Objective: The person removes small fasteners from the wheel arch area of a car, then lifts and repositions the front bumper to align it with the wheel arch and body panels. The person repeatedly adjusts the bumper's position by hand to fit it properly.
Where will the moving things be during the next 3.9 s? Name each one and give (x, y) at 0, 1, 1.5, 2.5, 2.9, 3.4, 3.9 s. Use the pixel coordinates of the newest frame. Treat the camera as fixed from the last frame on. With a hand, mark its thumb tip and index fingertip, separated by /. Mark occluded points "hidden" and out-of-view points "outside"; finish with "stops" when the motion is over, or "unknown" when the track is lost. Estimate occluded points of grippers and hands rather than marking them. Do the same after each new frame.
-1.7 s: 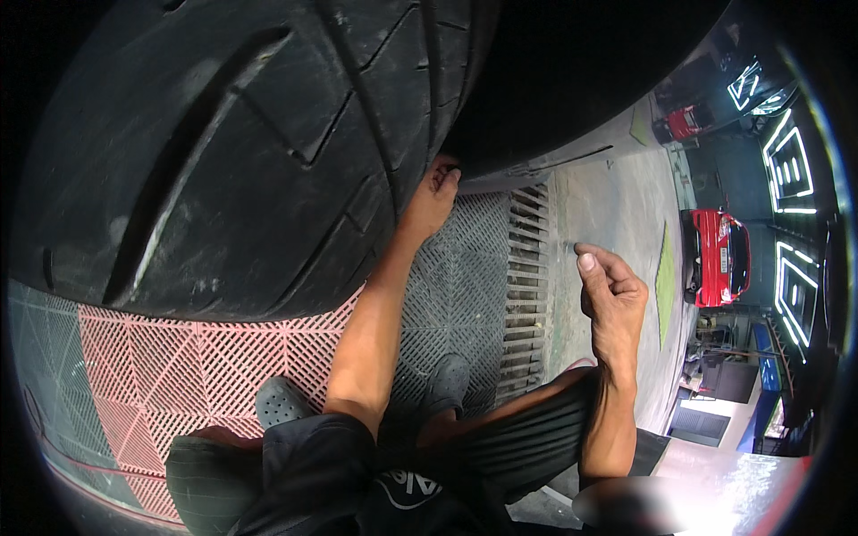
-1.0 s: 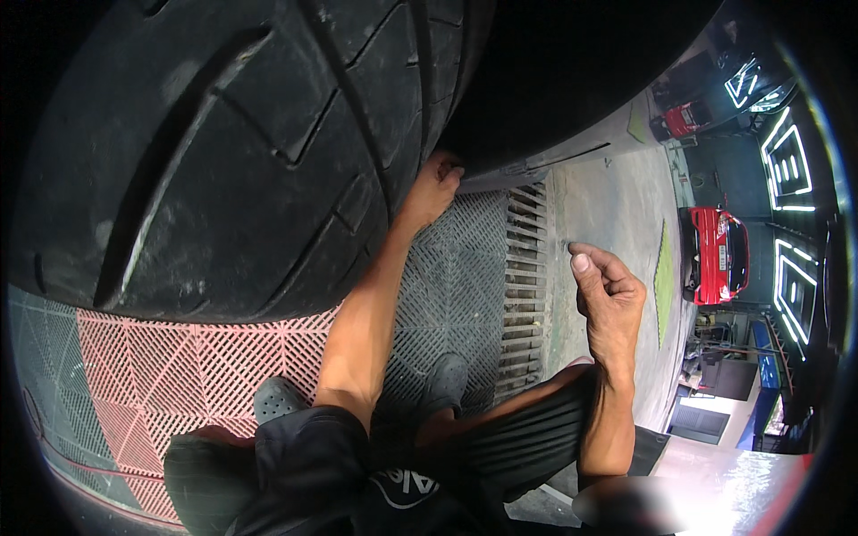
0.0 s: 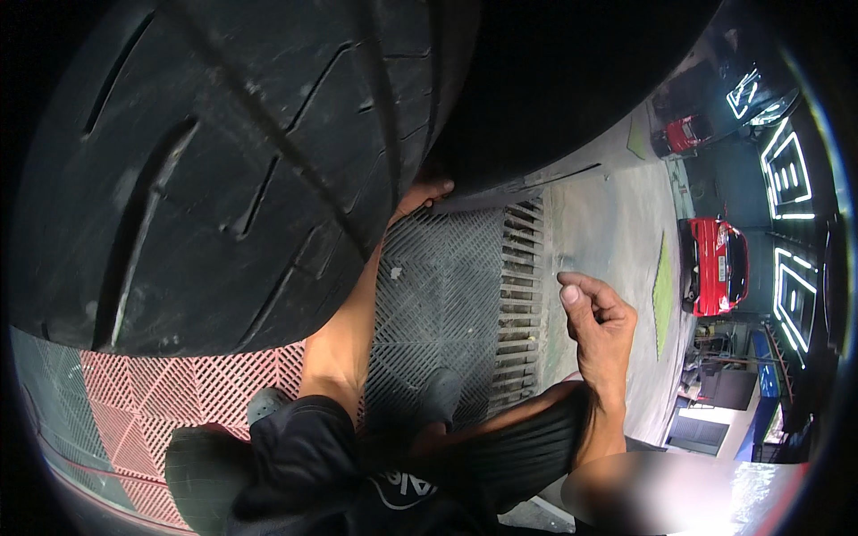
small black plastic clip: hidden (560, 292) (561, 284) (543, 255) (547, 240) (464, 169) hidden
small black plastic clip: hidden hidden hidden (580, 282) (573, 277) (565, 272) (558, 269)
left hand: (453, 185)/(448, 181) (549, 307)/(565, 282) (557, 282)/(560, 273) (539, 260)/(540, 239) (535, 249)/(543, 235) (462, 175)/(463, 170) (501, 172)/(500, 169)
right hand: (564, 289)/(562, 277) (621, 247)/(543, 255) (615, 245)/(543, 268) (588, 294)/(569, 266) (588, 270)/(574, 254) (579, 271)/(561, 262) (572, 266)/(554, 258)

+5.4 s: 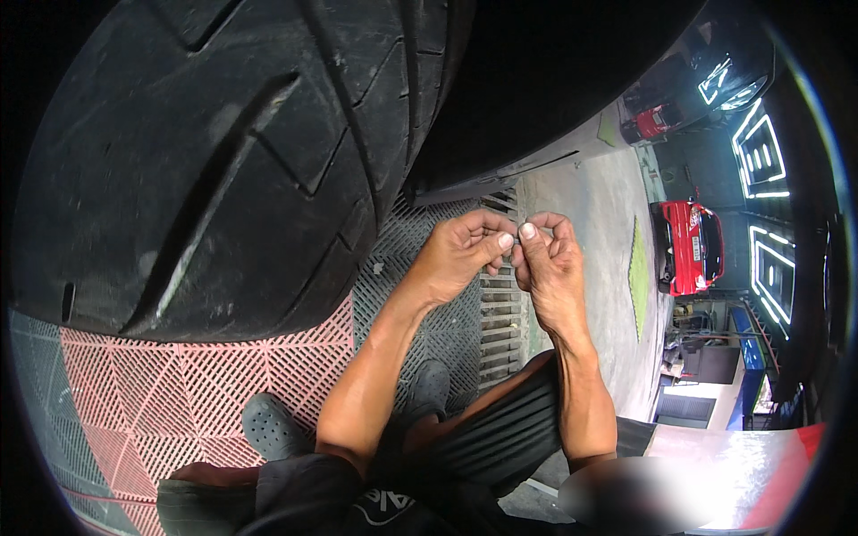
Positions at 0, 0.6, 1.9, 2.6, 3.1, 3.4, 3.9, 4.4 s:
left hand: (512, 240)/(516, 236) (471, 159)/(473, 157) (473, 162)/(475, 159) (470, 156)/(474, 164) (473, 157)/(476, 165) (474, 158)/(475, 159) (479, 155)/(473, 160) (475, 156)/(456, 171)
right hand: (527, 222)/(527, 220) (534, 225)/(527, 227) (547, 232)/(543, 234) (548, 232)/(543, 234) (548, 233)/(541, 235) (550, 235)/(542, 236) (554, 237)/(547, 239) (597, 247)/(576, 250)

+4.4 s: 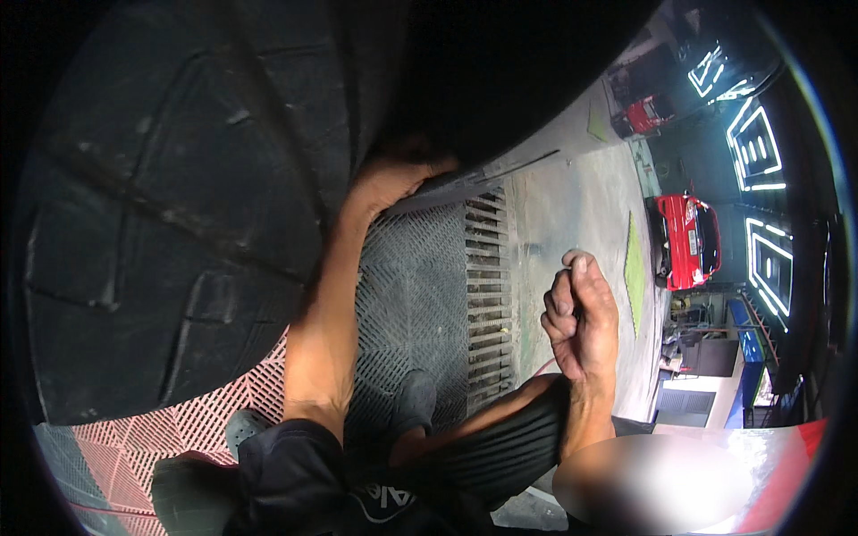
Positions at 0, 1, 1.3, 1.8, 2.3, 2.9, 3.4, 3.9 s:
small black plastic clip: hidden (543, 289) (546, 286) (509, 253) (531, 254) (543, 234) hidden hidden
left hand: (451, 159)/(431, 176) (536, 303)/(539, 282) (537, 290)/(543, 278) (497, 254)/(509, 250) (522, 261)/(525, 249) (528, 238)/(530, 219) (517, 116)/(520, 107) (521, 114)/(530, 102)
right hand: (586, 258)/(562, 261) (612, 249)/(534, 246) (613, 253)/(545, 252) (569, 281)/(559, 244) (545, 270)/(529, 255) (542, 251)/(544, 233) (546, 235)/(535, 226) unknown

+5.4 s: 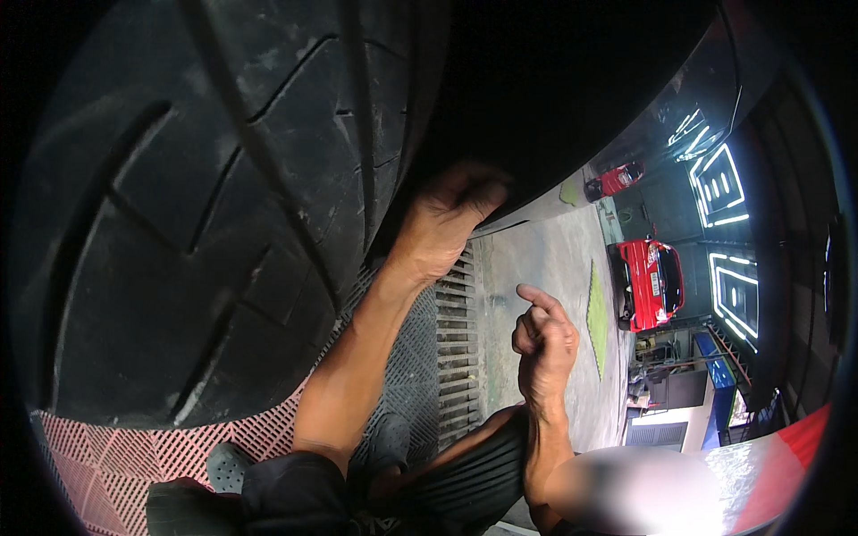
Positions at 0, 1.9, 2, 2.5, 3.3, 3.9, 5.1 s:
right hand: (542, 309)/(520, 289) (541, 306)/(515, 296) (543, 306)/(517, 297) (539, 297)/(512, 291) (534, 294)/(507, 290) (542, 300)/(515, 297) (597, 292)/(538, 285)

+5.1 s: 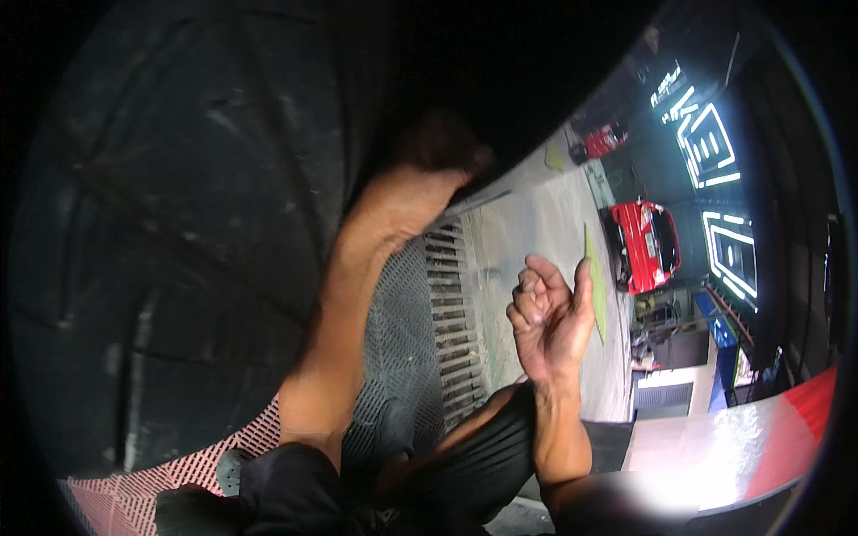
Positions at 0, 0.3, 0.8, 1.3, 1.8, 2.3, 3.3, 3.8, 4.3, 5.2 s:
small black plastic clip: hidden (515, 294) (496, 286) (509, 281) (496, 258) (516, 137) hidden hidden hidden hidden
left hand: (483, 156)/(475, 148) (414, 196)/(397, 182) (491, 291)/(493, 273) (494, 289)/(500, 269) (494, 271)/(493, 255) (510, 159)/(491, 138) (550, 91)/(541, 74) (533, 79)/(527, 63) (475, 54)/(485, 30) (476, 63)/(476, 32)
right hand: (590, 262)/(527, 259) (593, 259)/(519, 239) (586, 284)/(523, 254) (508, 297)/(520, 272) (495, 284)/(500, 259) (515, 268)/(526, 237) (495, 287)/(503, 262) (499, 305)/(511, 278) (517, 307)/(524, 288) (518, 328)/(524, 307)

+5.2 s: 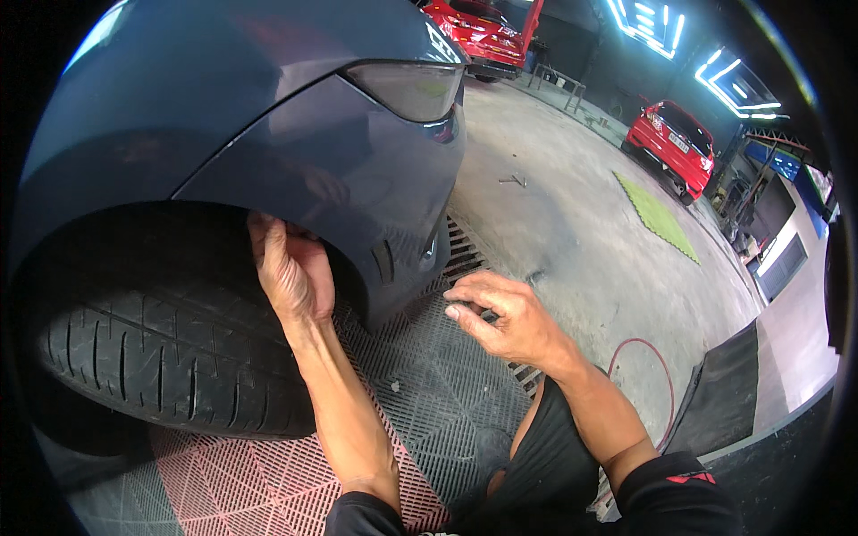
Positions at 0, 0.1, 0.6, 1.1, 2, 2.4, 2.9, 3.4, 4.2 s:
small dark hand tool: hidden hidden hidden hidden hidden hidden (436, 398) (429, 399) (612, 442)
left hand: (270, 212)/(268, 191) (271, 206)/(267, 188) (260, 236)/(280, 206) (300, 200)/(292, 186) (235, 197)/(253, 169) (244, 217)/(251, 192) (384, 411)/(380, 410) (390, 413)/(381, 390) (415, 367)/(406, 374)
right hand: (454, 315)/(451, 297) (457, 283)/(455, 257) (317, 147)/(350, 52) (379, 101)/(376, 55) (386, 94)/(380, 50) (450, 259)/(445, 219) (442, 404)/(439, 391) (444, 414)/(439, 398) (612, 438)/(606, 454)

